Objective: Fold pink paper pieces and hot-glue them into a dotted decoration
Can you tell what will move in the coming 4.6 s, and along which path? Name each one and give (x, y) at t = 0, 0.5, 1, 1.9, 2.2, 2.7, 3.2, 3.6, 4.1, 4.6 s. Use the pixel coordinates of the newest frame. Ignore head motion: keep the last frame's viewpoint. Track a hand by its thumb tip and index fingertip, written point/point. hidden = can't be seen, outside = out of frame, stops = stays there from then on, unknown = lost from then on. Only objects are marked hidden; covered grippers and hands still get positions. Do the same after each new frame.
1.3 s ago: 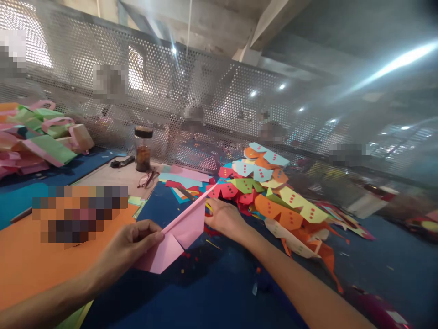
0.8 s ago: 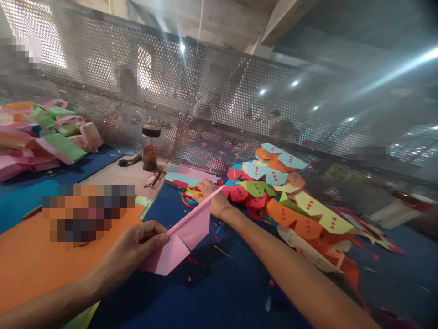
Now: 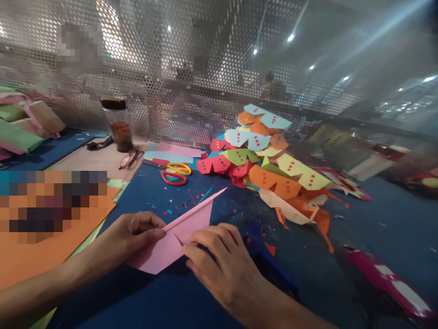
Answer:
folded pink paper: (176, 235) (173, 254) (174, 253) (176, 249) stops
left hand: (168, 230)/(164, 237) (162, 246)/(162, 255) (156, 245)/(169, 252) (164, 252)/(170, 262) (169, 247)/(169, 258) stops
right hand: (196, 257)/(183, 250) (191, 265)/(185, 272) (182, 267)/(183, 271) (185, 260)/(186, 270) (185, 261)/(185, 269) (186, 258)/(188, 268) (186, 260)/(186, 268) (187, 261)/(186, 267) stops

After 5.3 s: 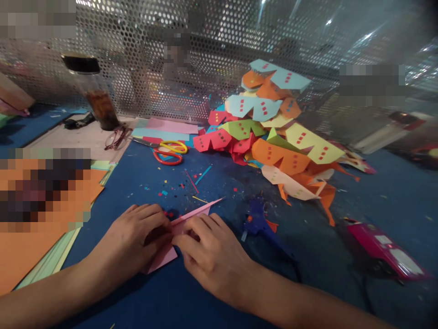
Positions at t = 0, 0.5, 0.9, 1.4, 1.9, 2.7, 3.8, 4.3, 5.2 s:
left hand: (168, 231)/(168, 234) (168, 231)/(168, 234) (167, 230)/(168, 234) (167, 231)/(169, 234) (161, 231)/(171, 234) (158, 230)/(171, 229) (150, 235)/(171, 230) (157, 230)/(169, 232) (160, 231)/(171, 230)
right hand: (186, 245)/(177, 246) (185, 248)/(181, 251) (189, 253)/(185, 256) (193, 254)/(184, 255) (189, 251)/(174, 245) (188, 249)/(171, 240) (196, 249)/(180, 251) (189, 247)/(172, 243) (189, 247)/(171, 241)

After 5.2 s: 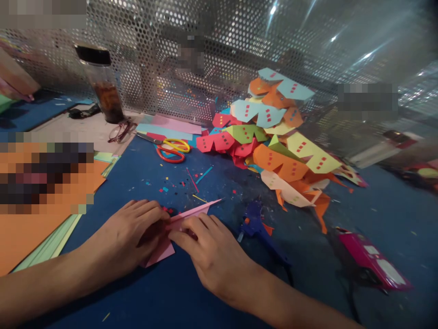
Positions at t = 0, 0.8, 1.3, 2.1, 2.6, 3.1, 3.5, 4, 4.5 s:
folded pink paper: (175, 224) (176, 227) (175, 227) (176, 229) (174, 234) (176, 224) stops
left hand: (159, 226)/(170, 225) (155, 226)/(170, 226) (152, 228)/(169, 226) (158, 229)/(167, 232) (168, 253)/(172, 237) (161, 235)/(168, 234) (158, 227)/(168, 228) (158, 227)/(167, 227) (160, 227)/(165, 230)
right hand: (187, 243)/(169, 237) (194, 247)/(184, 252) (193, 246)/(180, 247) (197, 222)/(182, 209) (199, 221)/(192, 224) (206, 221)/(196, 219) (205, 220)/(198, 218) (203, 219)/(197, 218) (202, 227)/(194, 219)

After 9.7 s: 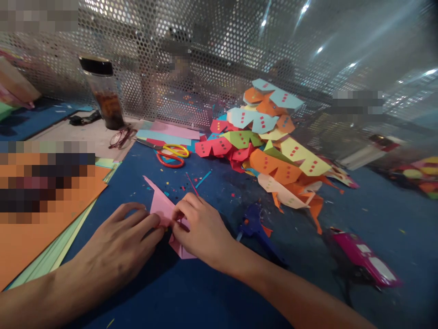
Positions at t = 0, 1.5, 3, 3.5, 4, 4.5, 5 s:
left hand: (156, 233)/(160, 239) (155, 229)/(166, 233) (151, 235)/(164, 236) (152, 241)/(172, 236) (151, 245)/(170, 241) (150, 249)/(171, 242) (151, 250)/(173, 238)

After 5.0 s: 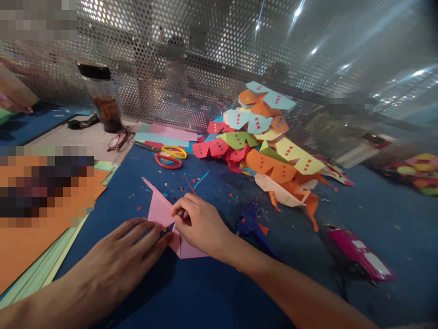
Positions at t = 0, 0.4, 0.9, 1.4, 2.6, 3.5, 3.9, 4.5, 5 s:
folded pink paper: (171, 221) (170, 221) (169, 221) (169, 220) (178, 230) (173, 210) (166, 219) (158, 222) (149, 218)
left hand: (150, 250)/(172, 238) (150, 253)/(173, 239) (148, 251)/(170, 242) (145, 254)/(172, 241) (142, 248)/(170, 239) (165, 212)/(167, 199) (168, 217)/(166, 217) (159, 206)/(154, 218) (164, 211)/(167, 215)
right hand: (179, 217)/(173, 217) (181, 219)/(174, 217) (174, 220)/(173, 217) (176, 222)/(172, 218) (184, 215)/(192, 217) (185, 204)/(188, 204) (172, 216)/(180, 215) (168, 224)/(177, 227) (162, 228)/(174, 232)

